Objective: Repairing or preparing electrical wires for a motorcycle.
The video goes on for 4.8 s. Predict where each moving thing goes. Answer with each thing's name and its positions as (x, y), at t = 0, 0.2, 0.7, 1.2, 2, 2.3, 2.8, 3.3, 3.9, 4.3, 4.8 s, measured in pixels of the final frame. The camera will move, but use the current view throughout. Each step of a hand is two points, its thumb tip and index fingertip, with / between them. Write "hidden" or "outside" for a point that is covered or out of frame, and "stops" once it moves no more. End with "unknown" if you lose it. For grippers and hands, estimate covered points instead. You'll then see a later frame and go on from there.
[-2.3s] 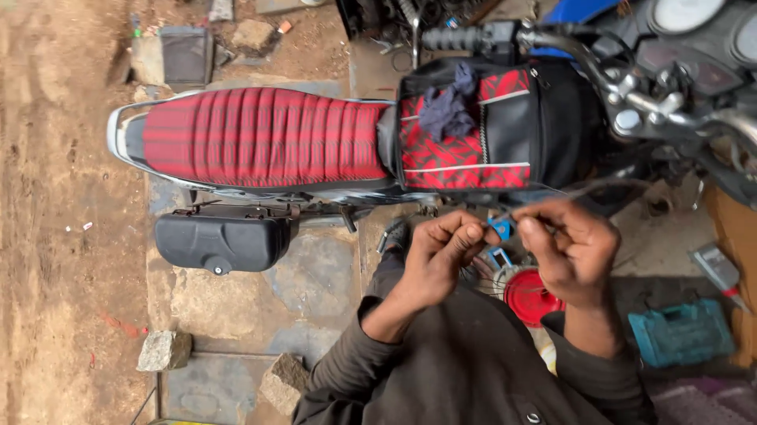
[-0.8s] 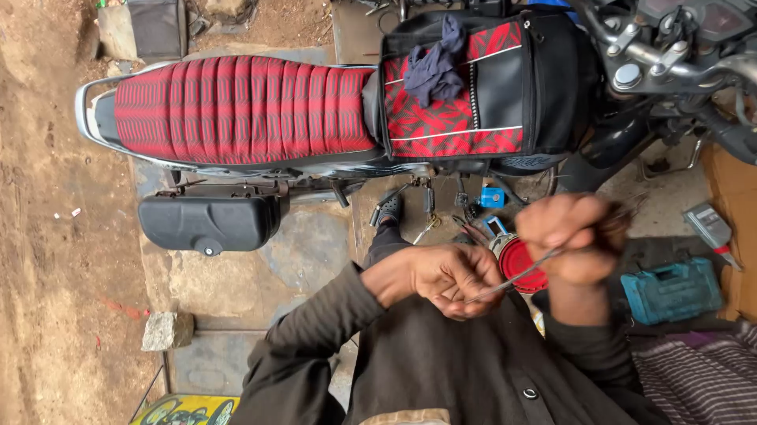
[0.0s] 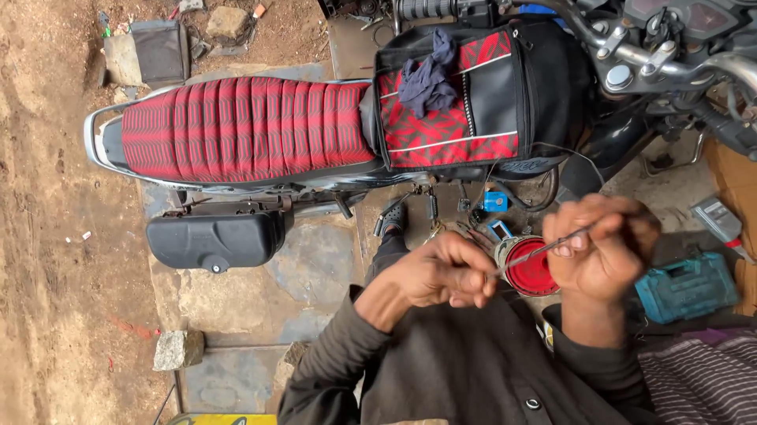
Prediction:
bunch of thin metal wire: (568, 237) (572, 212) (576, 224) (527, 243) (573, 228) (535, 236) (608, 228) (559, 234) (592, 237) (598, 237) (538, 244)
left hand: (475, 264)/(486, 270) (489, 259)/(494, 251) (457, 222)/(461, 238) (490, 298)/(480, 299) (467, 224)/(463, 236) (487, 273)/(471, 283) (493, 232)/(503, 208) (495, 255)/(493, 268) (511, 265)/(511, 219) (517, 299)/(518, 241) (496, 244)/(491, 243)
right hand: (615, 221)/(595, 227) (618, 207)/(599, 215) (597, 225)/(571, 229) (557, 230)/(535, 234) (567, 230)/(550, 228) (540, 240)/(527, 239) (576, 210)/(556, 214) (549, 243)/(531, 239) (565, 226)/(549, 226) (558, 226)/(542, 229) (540, 236)/(531, 235)

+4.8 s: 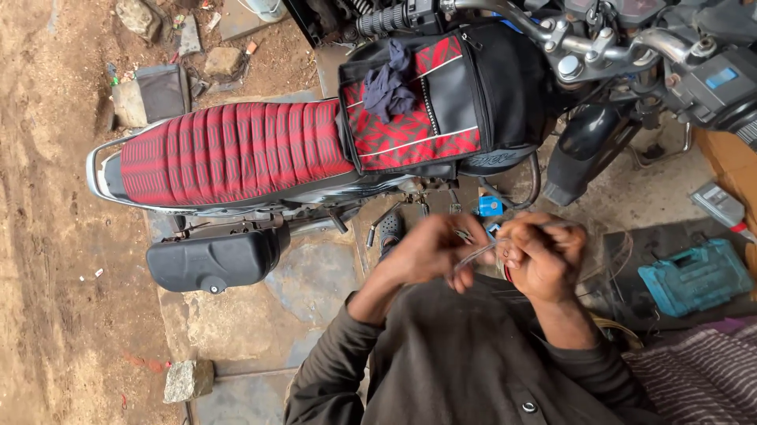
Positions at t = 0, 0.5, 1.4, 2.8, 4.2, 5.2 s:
bunch of thin metal wire: (520, 236) (526, 192) (429, 165) (579, 189) (570, 209) (546, 205)
left hand: (480, 239)/(476, 239) (455, 222)/(444, 191) (417, 163)/(422, 158) (491, 236)/(529, 207) (533, 212)/(533, 202) (441, 168)/(445, 173)
right hand: (522, 228)/(513, 228) (501, 193)/(490, 199) (441, 165)/(451, 139) (570, 232)/(569, 221) (576, 217)/(607, 200) (632, 272)/(625, 271)

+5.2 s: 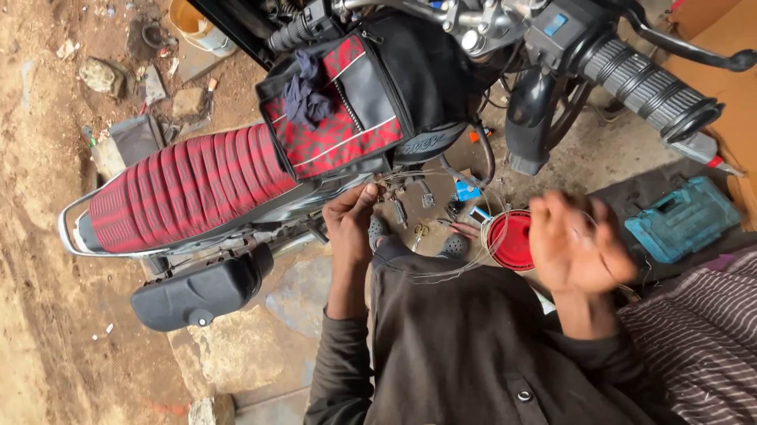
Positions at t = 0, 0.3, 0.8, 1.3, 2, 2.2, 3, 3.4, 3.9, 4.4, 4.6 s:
bunch of thin metal wire: (479, 201) (471, 204) (440, 181) (376, 140) (358, 144) (361, 145) (392, 170) (428, 125) (412, 186) (435, 154) (454, 160)
left hand: (374, 186)/(382, 189) (371, 190)/(382, 194) (344, 168)/(356, 176) (279, 157)/(293, 160) (264, 148)/(279, 153) (264, 147)/(279, 151) (244, 166)/(252, 166) (303, 149)/(319, 150) (311, 139)/(327, 133) (388, 187)/(347, 129) (356, 200)/(359, 172)
right hand: (542, 255)/(538, 255) (508, 229)/(510, 227) (512, 182)/(505, 157) (489, 131)/(492, 164) (406, 164)/(408, 123) (407, 163)/(418, 159) (531, 157)/(521, 157) (556, 179)/(574, 199) (430, 216)/(437, 187) (490, 163)/(473, 178) (563, 134)/(540, 143)

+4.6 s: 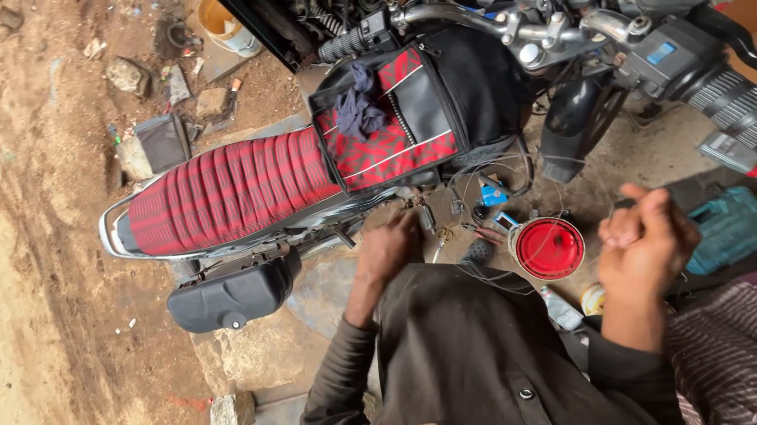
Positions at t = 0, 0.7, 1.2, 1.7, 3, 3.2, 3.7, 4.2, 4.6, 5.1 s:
bunch of thin metal wire: (526, 207) (523, 212) (470, 233) (471, 236) (511, 255) (540, 222) (490, 255) (440, 289) (448, 309) (500, 255)
left hand: (414, 237)/(418, 210) (409, 230)/(410, 229) (399, 234)/(392, 211) (442, 232)/(432, 189) (468, 272)/(469, 256) (525, 291)/(507, 246) (471, 258)/(476, 254) (417, 260)/(424, 263) (417, 261)/(415, 260) (447, 218)/(453, 221)
right hand: (657, 192)/(627, 197) (648, 181)/(632, 185) (561, 222)/(553, 213) (518, 234)/(513, 211) (556, 245)/(542, 243) (566, 244)/(548, 249) (506, 267)/(501, 257) (455, 309)/(455, 296) (493, 312)/(469, 316) (547, 292)/(552, 276)

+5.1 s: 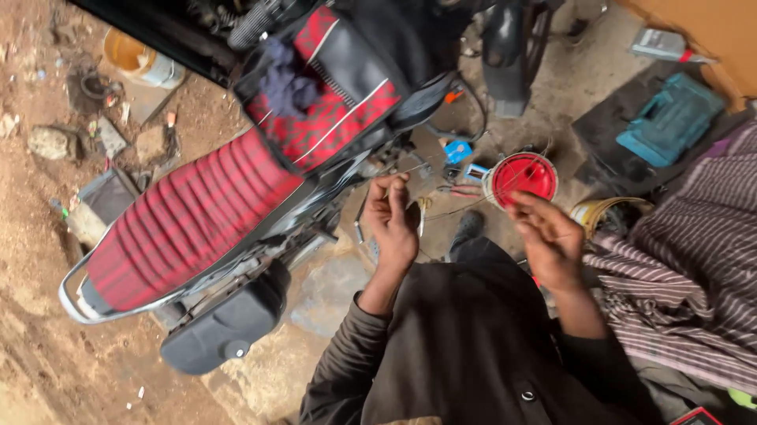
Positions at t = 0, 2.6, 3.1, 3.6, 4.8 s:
bunch of thin metal wire: (461, 207) hidden (584, 109) (437, 221) outside
left hand: (397, 185)/(405, 186) (181, 276)/(189, 284) (341, 270)/(331, 275) (420, 278)/(417, 272) outside

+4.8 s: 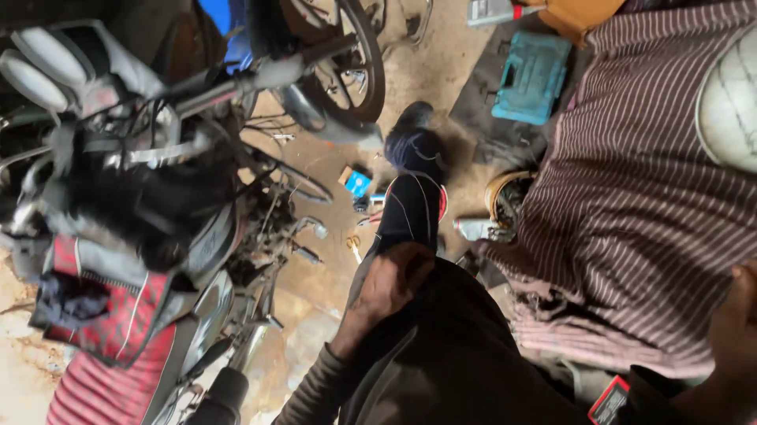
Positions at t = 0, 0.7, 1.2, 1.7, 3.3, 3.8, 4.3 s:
bunch of thin metal wire: (408, 207) outside hidden hidden hidden hidden outside
white bucket with red lid: (441, 203) (441, 203) (441, 203) (441, 203) (408, 108) (407, 108) (398, 108)
left hand: (430, 264)/(429, 255) outside outside (406, 47)/(404, 48) (391, 98)/(378, 105) (361, 120)/(361, 122) (374, 100)/(372, 104)
right hand: (734, 280)/(728, 272) outside outside outside unknown

